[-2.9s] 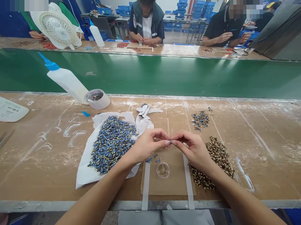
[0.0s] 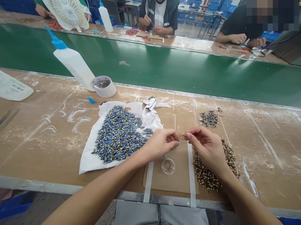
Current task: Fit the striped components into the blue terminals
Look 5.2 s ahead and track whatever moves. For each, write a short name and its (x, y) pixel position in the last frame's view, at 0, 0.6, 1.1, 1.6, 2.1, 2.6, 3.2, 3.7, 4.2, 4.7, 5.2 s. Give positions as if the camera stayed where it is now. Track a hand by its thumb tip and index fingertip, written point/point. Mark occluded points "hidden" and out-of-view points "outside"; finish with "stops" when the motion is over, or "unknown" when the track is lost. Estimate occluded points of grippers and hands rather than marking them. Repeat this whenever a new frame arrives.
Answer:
thin wooden toothpick: (182, 137) (182, 137) (183, 137) (170, 165) (169, 162) stops
small blue terminal: (178, 141) (178, 141) (178, 141) (177, 140) (177, 138) (176, 137) (178, 136) (179, 135) (179, 136) (177, 140) (179, 134)
small dark striped component: hidden hidden hidden hidden hidden (193, 141) (186, 133) (183, 133) (182, 135) (179, 138) (182, 133)
left hand: (178, 143)/(180, 144) (178, 144)/(179, 146) (178, 143)/(180, 145) (177, 143)/(178, 144) (177, 140)/(177, 140) (177, 139)/(177, 140) (179, 139)/(182, 139) (180, 137)/(181, 139) (177, 136)/(177, 139) (173, 139)/(174, 145) (177, 138)/(179, 137)
right hand: (187, 136)/(187, 136) (186, 138)/(185, 139) (187, 138)/(186, 138) (175, 169)/(170, 171) (200, 144)/(198, 144) (197, 142)/(198, 145) (189, 135)/(187, 134) (185, 136)/(184, 136) (184, 138)/(184, 140) (181, 142)/(185, 146) (184, 137)/(185, 139)

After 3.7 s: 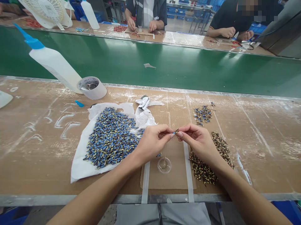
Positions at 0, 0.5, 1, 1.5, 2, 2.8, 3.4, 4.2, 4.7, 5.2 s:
small blue terminal: (174, 133) (173, 135) (172, 139) (173, 133) (173, 134) (171, 138) (171, 135) (170, 136) (185, 123) (204, 116)
small dark striped component: (177, 131) (176, 133) (174, 137) (176, 131) (175, 131) (173, 136) (173, 133) (171, 134) (187, 121) (205, 114)
left hand: (174, 135)/(176, 137) (171, 134)/(172, 138) (167, 138)/(169, 143) (172, 137)/(174, 136) (171, 135)/(169, 141) (168, 140)/(167, 146) (169, 136)/(167, 143) (167, 138)/(167, 145) (152, 150)/(152, 150) (153, 146)/(153, 145)
right hand: (179, 134)/(178, 134) (178, 136)/(179, 138) (176, 140)/(179, 144) (178, 135)/(180, 137) (177, 134)/(177, 134) (175, 139)/(177, 143) (174, 134)/(175, 137) (172, 135)/(173, 140) (189, 122)/(188, 125) (205, 114)/(204, 114)

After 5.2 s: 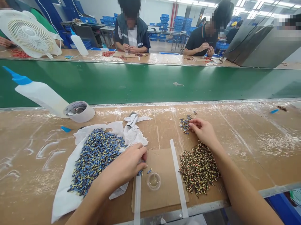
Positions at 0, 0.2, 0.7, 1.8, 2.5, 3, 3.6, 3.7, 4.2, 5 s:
thin wooden toothpick: (154, 179) (154, 179) (154, 179) (154, 179) (154, 179) (156, 181) (167, 149) (166, 148) (165, 148) (164, 149)
small blue terminal: hidden (145, 163) (149, 149) (158, 154) (157, 152) (159, 152) (161, 154) stops
left hand: (144, 163)/(144, 163) (146, 162)/(143, 166) (150, 152)/(153, 146) (160, 157)/(158, 158) (153, 152)/(158, 154) (156, 153)/(161, 154) (162, 156)/(162, 155) (163, 156)/(162, 156) stops
right hand: (190, 124)/(190, 123) (193, 120)/(193, 118) (176, 136)/(174, 136) (161, 155)/(161, 159) (156, 174)/(158, 175) (156, 179)/(158, 183) (171, 144)/(171, 145) (171, 145)/(170, 145) (169, 147)/(169, 147) (167, 150)/(166, 151)

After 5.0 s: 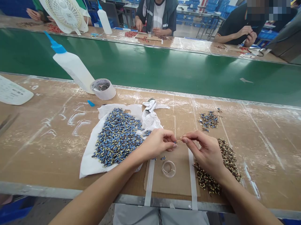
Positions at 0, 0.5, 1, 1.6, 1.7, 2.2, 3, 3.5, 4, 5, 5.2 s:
thin wooden toothpick: (180, 139) (170, 166) stops
small dark striped component: hidden hidden hidden (209, 130) (208, 129) (200, 129) (180, 137) (180, 137) (179, 140) (176, 142) (179, 138)
left hand: (177, 147)/(177, 146) (175, 148)/(176, 148) (176, 146)/(176, 146) (176, 145)/(175, 145) (176, 145)/(176, 145) (177, 143)/(177, 143) (176, 141)/(178, 144) (176, 140)/(176, 143) (175, 141)/(174, 146) (172, 144)/(172, 148) (175, 142)/(175, 145)
right hand: (185, 141)/(184, 142) (190, 156)/(188, 157) (207, 139)/(203, 139) (216, 133)/(212, 134) (213, 133)/(208, 133) (204, 133)/(200, 133) (182, 141)/(182, 141) (182, 141)/(183, 142) (180, 144)/(182, 146) (178, 144)/(179, 147) (180, 141)/(181, 143)

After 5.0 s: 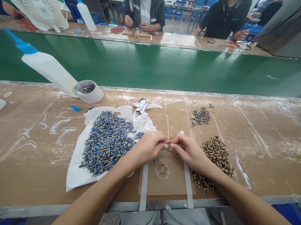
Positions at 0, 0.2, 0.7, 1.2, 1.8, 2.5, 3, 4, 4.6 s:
small blue terminal: (168, 144) (169, 141) (169, 141) (170, 142) (170, 138) stops
small dark striped component: (169, 142) (171, 138) (171, 139) (171, 140) (173, 136) stops
right hand: (172, 145)/(172, 148) (172, 141)/(174, 144) (172, 141)/(174, 144) (172, 143)/(174, 146) (174, 138)/(175, 141) (174, 139)/(175, 142) (173, 142)/(175, 147) (173, 141)/(175, 145) (173, 141)/(175, 144)

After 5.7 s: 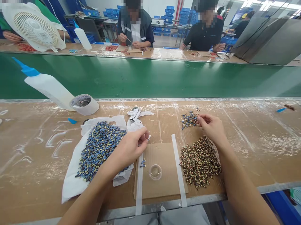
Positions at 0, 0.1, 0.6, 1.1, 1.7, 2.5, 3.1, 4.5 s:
thin wooden toothpick: (157, 171) (157, 171) (157, 171) (157, 170) (156, 172) (167, 143) (166, 144) (157, 171)
small blue terminal: (149, 137) (149, 138) (158, 142) (160, 142) (161, 142) (165, 148) (165, 148) (163, 149)
left hand: (145, 141)/(147, 143) (147, 140)/(151, 143) (158, 143)/(161, 142) (159, 143)/(163, 143) (160, 144)/(163, 143) (165, 150)/(165, 151) stops
right hand: (198, 117)/(196, 119) (197, 118)/(196, 119) (173, 145)/(171, 148) (158, 169)/(157, 171) (157, 170)/(158, 173) (172, 140)/(172, 141) (171, 142)/(170, 143) (161, 171)/(157, 176)

